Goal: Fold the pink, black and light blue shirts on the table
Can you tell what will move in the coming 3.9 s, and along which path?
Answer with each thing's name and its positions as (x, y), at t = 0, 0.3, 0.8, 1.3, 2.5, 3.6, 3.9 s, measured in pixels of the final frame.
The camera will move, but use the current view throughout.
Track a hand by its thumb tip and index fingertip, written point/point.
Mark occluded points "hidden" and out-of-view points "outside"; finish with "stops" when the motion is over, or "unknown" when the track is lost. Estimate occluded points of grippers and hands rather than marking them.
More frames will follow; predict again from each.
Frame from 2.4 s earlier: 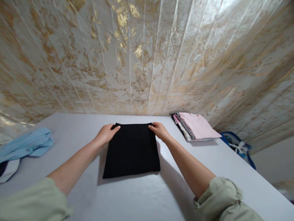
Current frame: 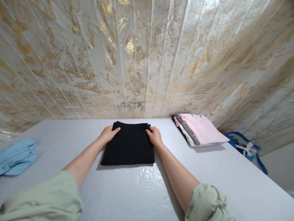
black shirt: (129, 144) (130, 140) (130, 137) (131, 139) (130, 142) (123, 170) (126, 170)
left hand: (121, 128)/(120, 130) (122, 124)/(121, 125) (124, 121)/(123, 120) (125, 123)/(123, 120) (125, 126)/(123, 125) (120, 185)/(126, 178) (109, 162)/(110, 158)
right hand: (147, 130)/(147, 132) (148, 126)/(148, 129) (147, 126)/(147, 127) (147, 125)/(146, 125) (143, 128)/(144, 125) (165, 155)/(159, 148) (154, 157)/(150, 153)

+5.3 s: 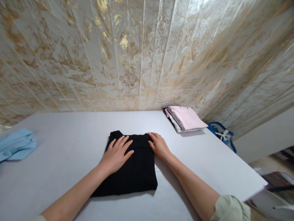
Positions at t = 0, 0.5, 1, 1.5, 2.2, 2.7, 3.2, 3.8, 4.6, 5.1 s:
black shirt: (129, 163) (129, 163) (129, 162) (128, 163) (127, 147) stops
left hand: (132, 150)/(132, 141) (144, 140)/(142, 141) (142, 137)/(142, 139) (114, 133)/(113, 135) (132, 148)/(134, 148) (136, 157)/(136, 144) (136, 144)/(135, 134) (143, 169)/(141, 149) (127, 174)/(125, 152) (126, 177)/(125, 153)
right hand: (150, 140)/(147, 132) (153, 138)/(151, 131) (150, 140)/(147, 133) (148, 140)/(148, 131) (150, 138)/(149, 130) (141, 148)/(137, 139) (144, 145)/(141, 135) (145, 145)/(139, 137) (120, 129)/(119, 124) (117, 124)/(116, 121)

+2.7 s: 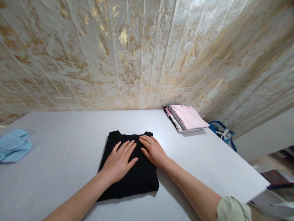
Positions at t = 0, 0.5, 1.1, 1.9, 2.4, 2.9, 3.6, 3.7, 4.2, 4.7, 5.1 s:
black shirt: (130, 165) (130, 165) (130, 165) (130, 165) (130, 165) (130, 165) (130, 165) (130, 165) (130, 165) (127, 149) (128, 150)
left hand: (137, 159)/(137, 145) (136, 145)/(135, 135) (144, 171)/(142, 150) (127, 176)/(125, 153) (126, 179)/(125, 154) (127, 177)/(125, 154) (150, 179)/(149, 155) (149, 182)/(149, 156) (101, 167)/(98, 164) (104, 174)/(102, 173) (104, 172)/(101, 176)
right hand: (142, 149)/(137, 140) (145, 146)/(141, 136) (145, 146)/(140, 138) (119, 129)/(118, 125) (116, 124)/(115, 121) (105, 135)/(107, 125) (137, 127)/(138, 122) (137, 127)/(138, 122) (155, 143)/(154, 137) (152, 163)/(149, 148) (153, 159)/(150, 150)

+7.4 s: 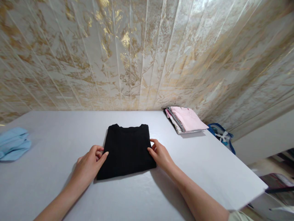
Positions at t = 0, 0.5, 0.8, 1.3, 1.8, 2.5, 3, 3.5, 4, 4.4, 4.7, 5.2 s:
left hand: (107, 152)/(103, 152) (108, 152)/(106, 142) (116, 158)/(111, 143) (121, 139)/(116, 130) (121, 139)/(116, 129) (127, 156)/(121, 141) (127, 157)/(121, 141) (128, 164)/(124, 146) (126, 167)/(121, 148) (126, 167)/(121, 148) (126, 167)/(122, 149) (155, 186)/(153, 159)
right hand: (149, 148)/(148, 141) (144, 153)/(145, 140) (142, 155)/(144, 140) (138, 140)/(141, 130) (125, 138)/(124, 129) (122, 139)/(123, 129) (122, 138)/(123, 129) (123, 138)/(124, 128) (110, 136)/(109, 127) (112, 132)/(114, 122) (137, 126)/(138, 121) (137, 128)/(138, 122)

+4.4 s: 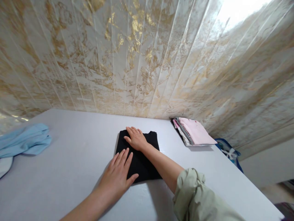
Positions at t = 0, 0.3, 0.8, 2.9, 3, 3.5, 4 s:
black shirt: (138, 156) (138, 156) (138, 156) (139, 157) (139, 157) (143, 156) (149, 158)
left hand: (137, 174)/(132, 154) (138, 174)/(134, 155) (167, 199)/(164, 169) (128, 151)/(122, 153) unknown
right hand: (125, 137)/(127, 127) (147, 133)/(148, 128) (147, 135)/(148, 129) (158, 151)/(161, 156) (156, 150)/(161, 156) (151, 147)/(151, 139) (143, 144)/(147, 148)

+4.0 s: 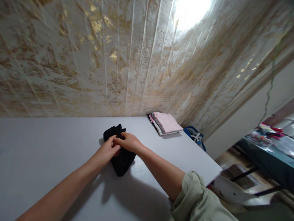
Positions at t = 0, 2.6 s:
black shirt: (120, 150) (169, 122)
right hand: (115, 139)/(119, 142) (178, 120)/(179, 121)

